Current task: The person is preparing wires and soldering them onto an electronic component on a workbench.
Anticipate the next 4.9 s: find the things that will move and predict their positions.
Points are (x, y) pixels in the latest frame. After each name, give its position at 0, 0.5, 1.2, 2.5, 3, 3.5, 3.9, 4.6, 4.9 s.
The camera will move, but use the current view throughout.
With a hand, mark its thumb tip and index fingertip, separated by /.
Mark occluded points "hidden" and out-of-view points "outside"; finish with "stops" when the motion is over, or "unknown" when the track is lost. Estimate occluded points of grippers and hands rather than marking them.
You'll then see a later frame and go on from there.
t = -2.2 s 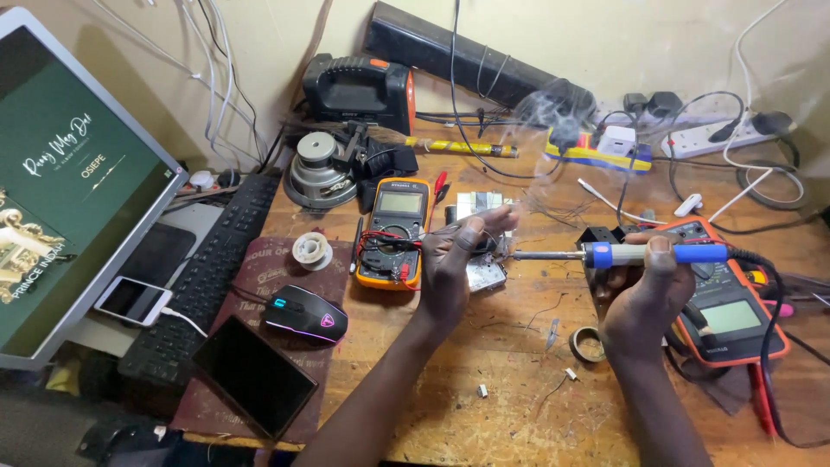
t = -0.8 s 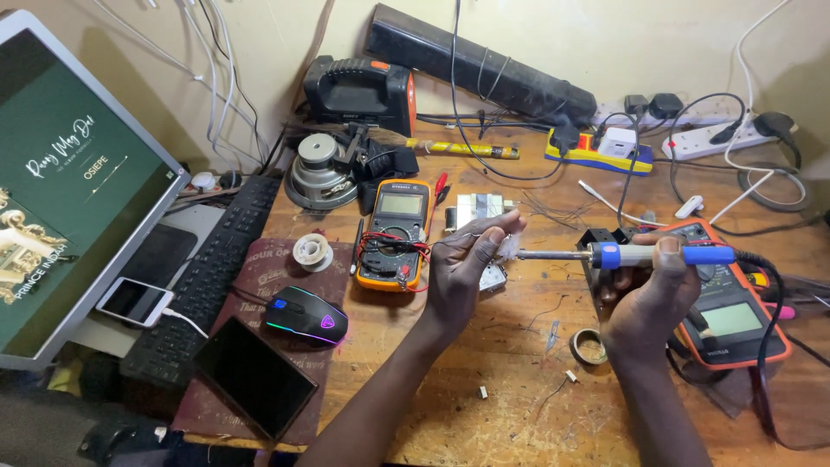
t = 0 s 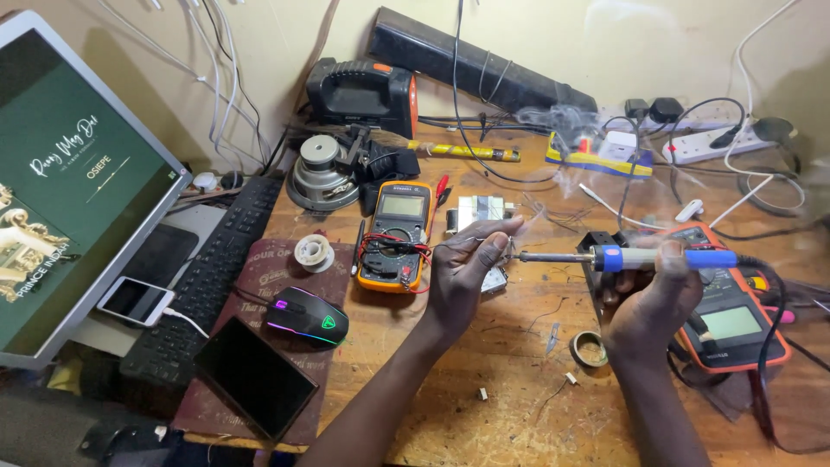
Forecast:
left hand: (503, 238)/(520, 223) (502, 238)/(521, 225) (498, 236)/(515, 219) (507, 245)/(525, 231) (510, 249)/(530, 238) (509, 249)/(527, 237) (506, 246)/(525, 234) (511, 249)/(528, 236) (503, 245)/(517, 229)
right hand: (674, 243)/(630, 259) (672, 247)/(636, 254) (673, 247)/(638, 253) (681, 255)/(644, 259) stops

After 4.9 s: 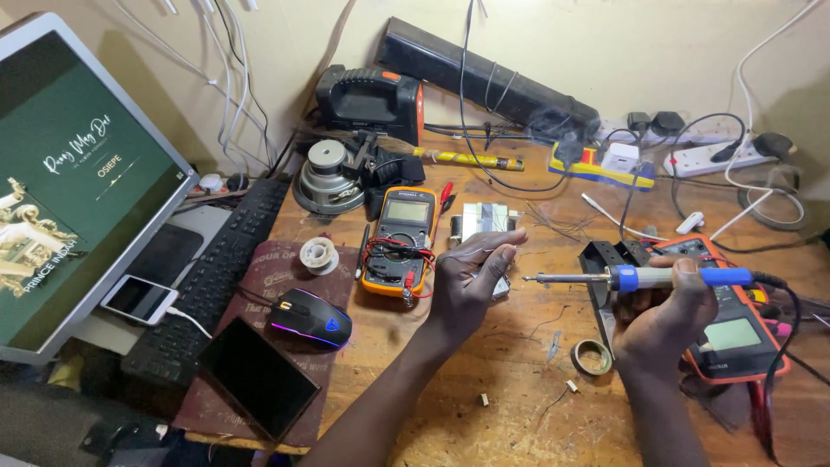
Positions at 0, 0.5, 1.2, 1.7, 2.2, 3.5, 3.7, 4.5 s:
blue and grey soldering iron: (641, 278) (655, 226) (561, 251) (576, 247) (609, 247) (613, 251) (612, 244) (577, 248)
bunch of thin wires: (510, 249) (511, 263) (519, 277) (526, 275) (549, 268) (518, 251) (518, 251) (541, 266)
left hand: (509, 250)/(522, 235) (506, 256)/(531, 256) (513, 273)/(532, 285) (520, 268)/(537, 275) (545, 275)/(565, 262) (511, 248)/(533, 238) (512, 250)/(534, 241) (534, 270)/(552, 257)
right hand: (685, 266)/(651, 269) (635, 254)/(658, 238) (541, 284)/(562, 276) (550, 279)/(574, 269) (574, 270)/(596, 265) (622, 266)/(619, 257) (583, 270)/(609, 255) (540, 268)/(577, 259)

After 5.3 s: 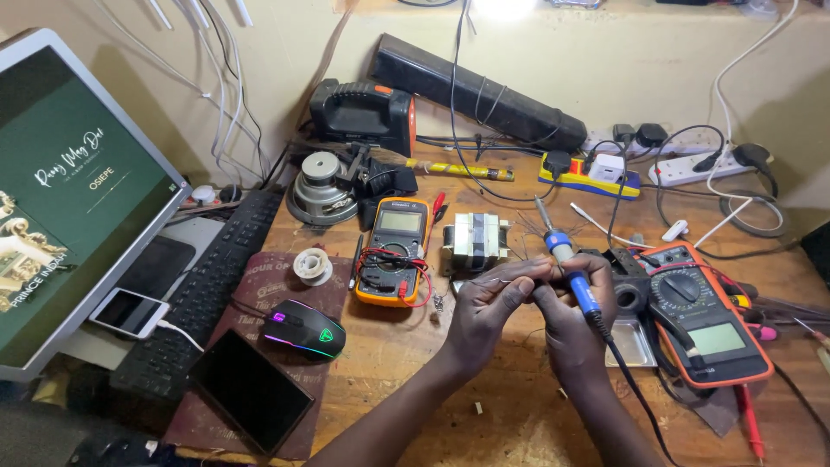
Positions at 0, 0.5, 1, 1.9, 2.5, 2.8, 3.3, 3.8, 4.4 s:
blue and grey soldering iron: (564, 256) (587, 228) (525, 236) (618, 255) (621, 308) (617, 309) (618, 308) (617, 307) (564, 299)
bunch of thin wires: (532, 278) (520, 275) (497, 273) (501, 258) (494, 255) (495, 256) (498, 259) (497, 256) (480, 251)
left hand: (530, 284)/(549, 270) (516, 269)/(534, 264) (526, 273)/(539, 279) (499, 251)/(512, 250) (486, 245)/(501, 240) (490, 247)/(502, 240) (497, 253)/(503, 243) (495, 252)/(500, 239) (479, 242)/(483, 231)
right hand: (533, 278)/(568, 265) (538, 263)/(578, 253) (501, 270)/(521, 256) (637, 274)/(627, 259) (665, 317)/(636, 310) (660, 315)/(630, 310) (662, 316)/(632, 311) (659, 313)/(632, 310) (584, 297)/(562, 294)

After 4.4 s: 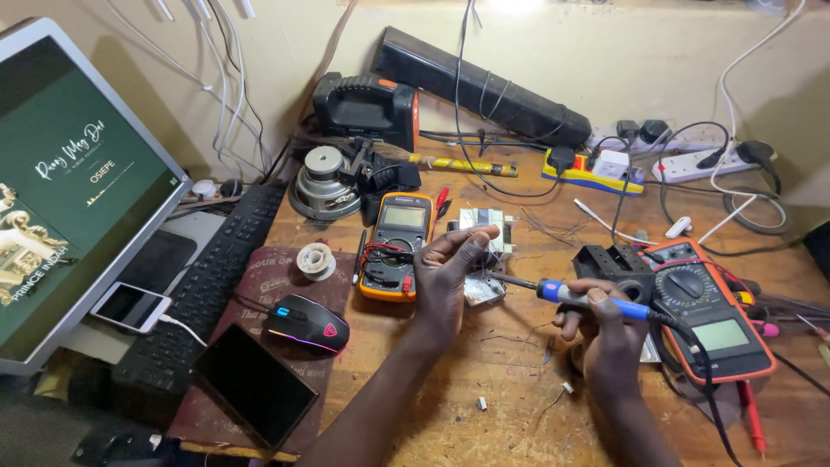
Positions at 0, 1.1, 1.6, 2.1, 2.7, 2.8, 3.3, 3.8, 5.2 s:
blue and grey soldering iron: (571, 296) (599, 300) (610, 300) (611, 301) (616, 301) (615, 302) (616, 304) (617, 306) (621, 309)
bunch of thin wires: (488, 246) (491, 246) (494, 248) (498, 250) (499, 251) (499, 252) (499, 253) (500, 257) (503, 267)
left hand: (487, 237)/(490, 226) (488, 243)/(493, 229) (493, 242)/(497, 230) (498, 247)/(499, 234) (499, 248)/(501, 234) (499, 248)/(501, 235) (497, 249)/(502, 237) (499, 255)/(505, 239) (502, 265)/(505, 254)
right hand: (592, 294)/(569, 291) (633, 306)/(608, 298) (646, 306)/(622, 300) (650, 308)/(627, 301) (654, 310)/(630, 304) (654, 310)/(628, 303) (653, 311)/(628, 306) (656, 312)/(631, 306) (662, 312)/(636, 310)

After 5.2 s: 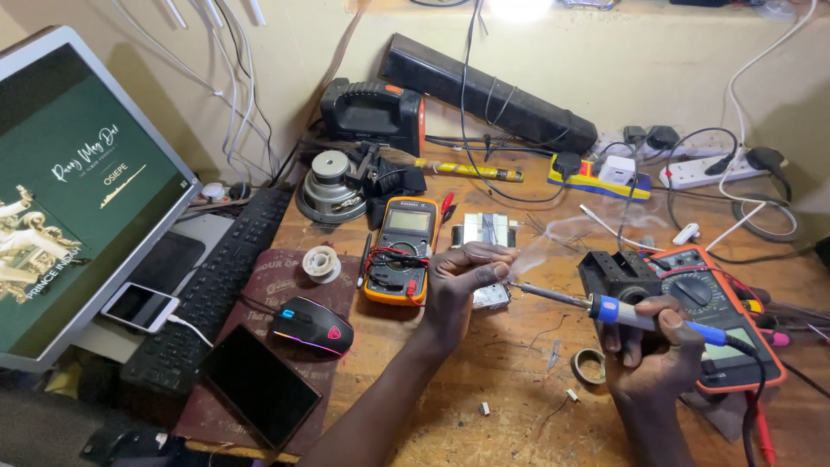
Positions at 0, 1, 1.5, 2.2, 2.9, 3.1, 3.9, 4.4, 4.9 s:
blue and grey soldering iron: (625, 315) (623, 314) (624, 316) (616, 261) (549, 262) (560, 261) stops
bunch of thin wires: (506, 271) (509, 274) (507, 272) (511, 266) (525, 274) (529, 275) (521, 277) (525, 282) (529, 278)
left hand: (505, 269)/(509, 258) (507, 274)/(512, 264) (502, 271)/(508, 260) (513, 265)/(514, 253) (523, 274)/(525, 264) (526, 274)/(530, 266) (515, 276)/(522, 270) (524, 279)/(527, 277) (527, 276)/(536, 271)
right hand: (667, 319)/(640, 316) (666, 318)/(638, 316) (666, 319)/(637, 318) (596, 291)/(617, 264) (517, 284)/(557, 261) (523, 279)/(562, 263) (542, 284)/(573, 255) (524, 291)/(566, 267) (524, 289)/(565, 270)

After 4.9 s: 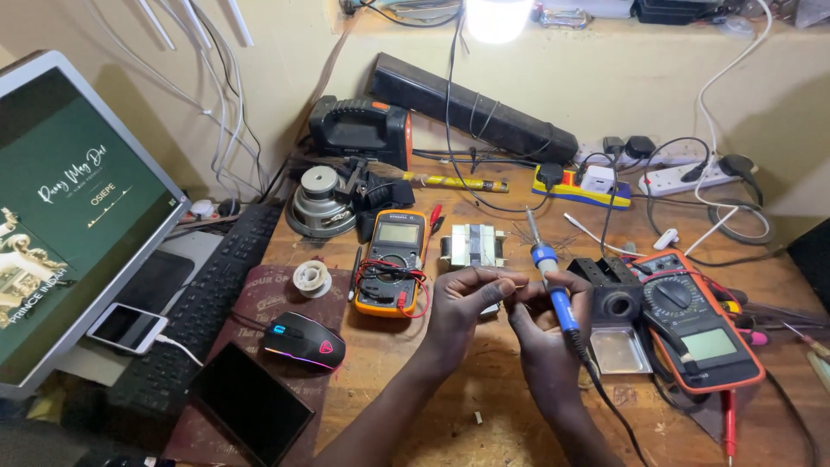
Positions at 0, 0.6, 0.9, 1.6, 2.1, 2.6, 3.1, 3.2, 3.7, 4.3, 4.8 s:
blue and grey soldering iron: (549, 270) (579, 276) (599, 273) (548, 265) (612, 298) (609, 311) (605, 310) (603, 311) (602, 312) (632, 291) (538, 269)
bunch of thin wires: (514, 285) (500, 278) (504, 282) (506, 282) (492, 272) (489, 273) (491, 275) (491, 275) (490, 275) (490, 267) (499, 279)
left hand: (512, 283)/(520, 278) (497, 274)/(508, 264) (503, 278)/(511, 269) (504, 273)/(513, 277) (490, 268)/(501, 262) (484, 264)/(496, 264) (483, 263)/(492, 268) (483, 264)/(491, 270) (479, 262)/(489, 269) (486, 259)/(494, 261) (493, 265)/(497, 275)
right hand: (510, 296)/(548, 277) (571, 299)/(582, 285) (555, 307)/(598, 291) (515, 296)/(546, 277) (650, 309)/(627, 292) (655, 309)/(622, 309) (648, 309)/(616, 307) (648, 308)/(613, 306) (646, 307)/(611, 304) (671, 306)/(652, 292) (498, 299)/(529, 286)

